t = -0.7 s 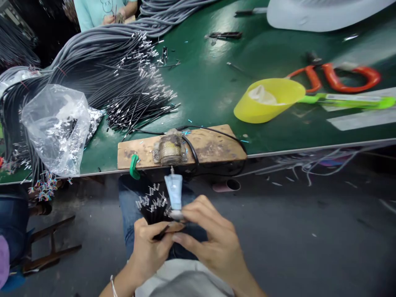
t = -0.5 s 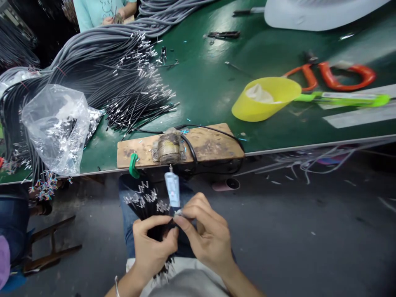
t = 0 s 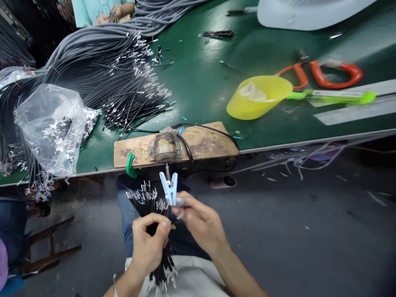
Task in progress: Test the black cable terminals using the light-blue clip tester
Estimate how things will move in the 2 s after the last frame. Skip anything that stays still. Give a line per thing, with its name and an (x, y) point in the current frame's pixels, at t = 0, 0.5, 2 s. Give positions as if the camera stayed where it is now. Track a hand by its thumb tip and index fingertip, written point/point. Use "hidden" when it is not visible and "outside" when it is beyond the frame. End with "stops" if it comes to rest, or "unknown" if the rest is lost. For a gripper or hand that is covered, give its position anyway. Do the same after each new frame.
bundle of black cables with metal terminals: (156, 233) (152, 230) (146, 216)
left hand: (167, 217)/(174, 231) (166, 216)/(171, 228) (165, 211)/(166, 212)
right hand: (178, 211)/(172, 212) (176, 206)/(172, 210) (173, 173)/(158, 181)

